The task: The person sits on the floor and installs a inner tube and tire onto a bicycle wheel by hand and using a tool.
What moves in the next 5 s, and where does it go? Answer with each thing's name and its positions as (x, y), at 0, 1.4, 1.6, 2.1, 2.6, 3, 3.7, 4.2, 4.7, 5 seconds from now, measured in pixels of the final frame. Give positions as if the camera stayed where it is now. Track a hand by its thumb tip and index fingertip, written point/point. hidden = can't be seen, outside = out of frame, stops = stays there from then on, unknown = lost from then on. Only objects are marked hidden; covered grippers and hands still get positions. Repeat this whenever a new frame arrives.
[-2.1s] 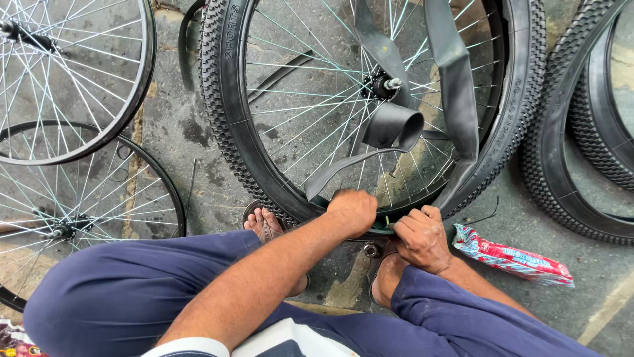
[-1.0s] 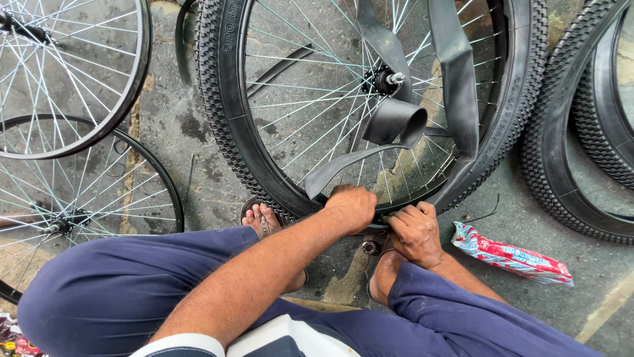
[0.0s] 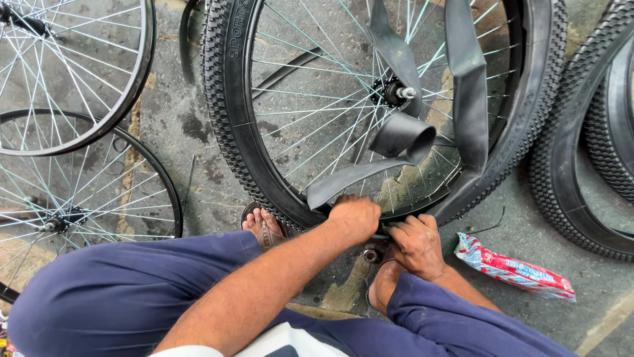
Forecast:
flat gray rubber inner tube: (408, 135) (410, 145) (411, 145) (409, 147) (408, 148) (408, 148) (406, 140) (402, 143) (405, 133) (399, 133)
left hand: (372, 218)/(368, 215) (375, 223)/(373, 222) (375, 225)/(373, 222) (375, 226)/(374, 221) (376, 222)/(375, 217) (376, 223)/(375, 217) (374, 220)/(386, 209) (377, 217)/(381, 210) (376, 217)/(386, 201) (381, 233)/(373, 212)
right hand: (393, 238)/(386, 229) (392, 241)/(387, 227) (392, 242)/(387, 228) (393, 240)/(386, 225) (395, 239)/(386, 227) (391, 237)/(386, 226) (392, 232)/(386, 223) (396, 232)/(389, 222) (393, 230)/(388, 219) (394, 234)/(392, 210)

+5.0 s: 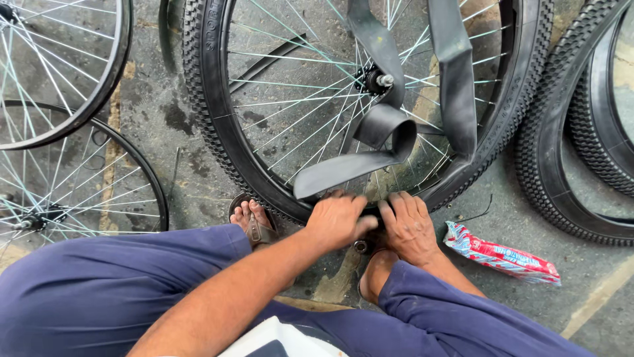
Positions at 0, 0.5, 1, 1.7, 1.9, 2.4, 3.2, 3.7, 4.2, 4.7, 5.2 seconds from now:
left hand: (369, 226)/(361, 204) (356, 220)/(355, 210) (356, 224)/(359, 208) (356, 218)/(357, 207) (357, 219)/(358, 206) (361, 216)/(360, 207) (354, 217)/(359, 206) (375, 233)/(359, 197) (361, 215)/(358, 200) (357, 234)/(352, 206) (351, 240)/(347, 206)
right hand: (383, 227)/(381, 202) (388, 221)/(382, 204) (386, 225)/(380, 205) (384, 222)/(379, 207) (383, 221)/(378, 209) (378, 229)/(379, 208) (392, 235)/(409, 208) (381, 234)/(384, 216) (385, 223)/(381, 217) (391, 222)/(382, 206) (390, 227)/(384, 203)

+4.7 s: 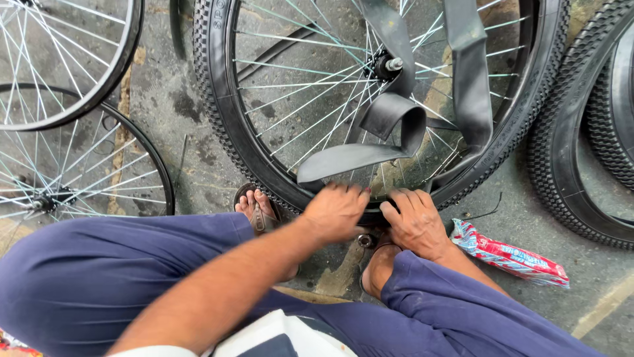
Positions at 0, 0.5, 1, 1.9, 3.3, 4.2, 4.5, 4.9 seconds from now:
spoked bicycle wheel with knobby black tire: (382, 62) (385, 66) (383, 72) (384, 72) (389, 54) (369, 55) stops
flat gray rubber inner tube: (397, 114) (400, 117) (396, 121) (399, 121) (394, 98) (385, 105) stops
left hand: (360, 230)/(356, 203) (354, 237)/(350, 202) (363, 217)/(359, 207) (364, 215)/(362, 205) (325, 183)/(265, 164) (312, 169)/(253, 167) stops
right hand: (394, 219)/(386, 203) (394, 225)/(387, 200) (391, 218)/(385, 200) (391, 218)/(387, 207) (548, 183)/(554, 181) (340, 176)/(340, 169) (340, 175)/(343, 167) (340, 177)/(349, 168)

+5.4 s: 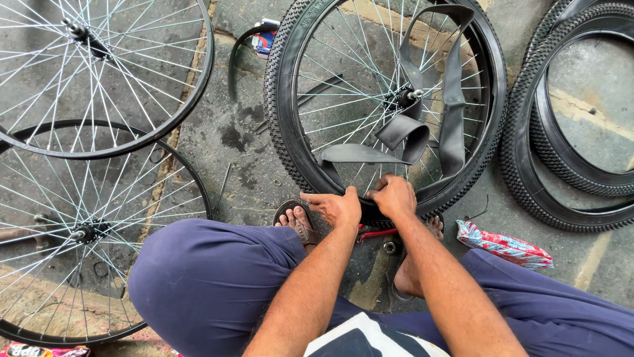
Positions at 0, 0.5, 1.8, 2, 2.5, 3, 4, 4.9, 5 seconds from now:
flat gray rubber inner tube: (407, 130) (406, 130) (404, 129) (404, 130) (401, 129) (400, 129) (398, 135) (393, 135) (393, 137)
right hand: (368, 195)/(379, 190) (369, 194)/(376, 188) (372, 193)/(377, 182) (369, 191)/(374, 183) (367, 193)/(376, 181) (369, 186)/(380, 184) (364, 185)/(373, 185) (360, 209)/(352, 170) (361, 209)/(353, 171)

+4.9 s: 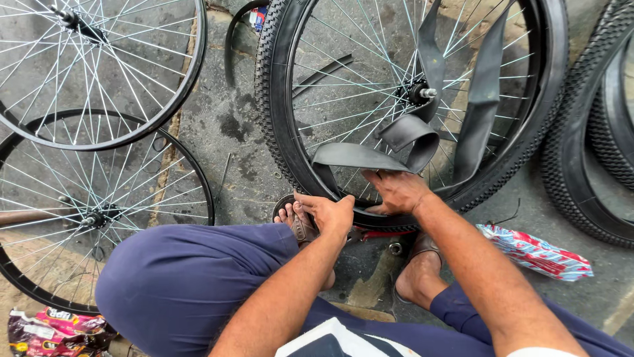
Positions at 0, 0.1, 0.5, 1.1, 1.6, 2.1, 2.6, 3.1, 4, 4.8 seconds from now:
spoked bicycle wheel with knobby black tire: (414, 90) (415, 91) (422, 88) (421, 92) (424, 93) (418, 92) (420, 97) (422, 95) (419, 98) (421, 101)
flat gray rubber inner tube: (412, 133) (412, 135) (410, 132) (404, 138) (399, 139) (397, 139) (398, 141) (391, 139) (395, 144) (400, 145)
left hand: (352, 196)/(293, 195) (352, 197)/(293, 195) (351, 196)/(294, 192) (357, 193)/(348, 174) (353, 198)/(349, 198) (355, 190)/(352, 191) (352, 192)/(348, 196) (347, 194)/(344, 196) (346, 204)/(344, 197) (347, 201)/(346, 201)
right hand: (370, 212)/(364, 169) (371, 212)/(365, 171) (365, 209)/(364, 171) (367, 202)/(362, 166) (366, 205)/(356, 170) (366, 211)/(359, 174) (363, 210)/(358, 174) (361, 210)/(356, 170) (363, 212)/(361, 177) (368, 206)/(360, 182)

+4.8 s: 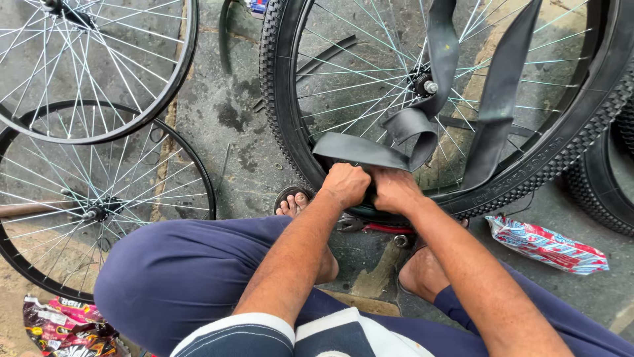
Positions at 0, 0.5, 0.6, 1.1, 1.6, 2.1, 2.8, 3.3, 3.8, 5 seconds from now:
spoked bicycle wheel with knobby black tire: (437, 77) (436, 75) (437, 74) (434, 74) (419, 77) (510, 74) (443, 52) (431, 47) (433, 48) (439, 53)
flat gray rubber inner tube: (413, 127) (414, 125) (413, 126) (409, 129) (404, 104) (477, 93) (414, 94) (417, 94) (418, 93) (422, 97)
small metal tool: hidden hidden hidden hidden (543, 197) (534, 175) (361, 162) (361, 156) (359, 155) (369, 146)
left hand: (357, 188)/(355, 188) (356, 189)/(355, 189) (357, 188)/(356, 189) (357, 188)/(355, 184) (369, 189)/(360, 177) (277, 117)/(253, 66) (317, 155)/(299, 140) stops
right hand: (378, 192)/(370, 167) (377, 194)/(371, 166) (377, 195)/(371, 165) (377, 197)/(376, 168) (542, 201)/(544, 195) (532, 184)/(533, 179) (367, 162)/(362, 153) (362, 156)/(361, 148) (362, 156)/(358, 149) (363, 157)/(370, 154)

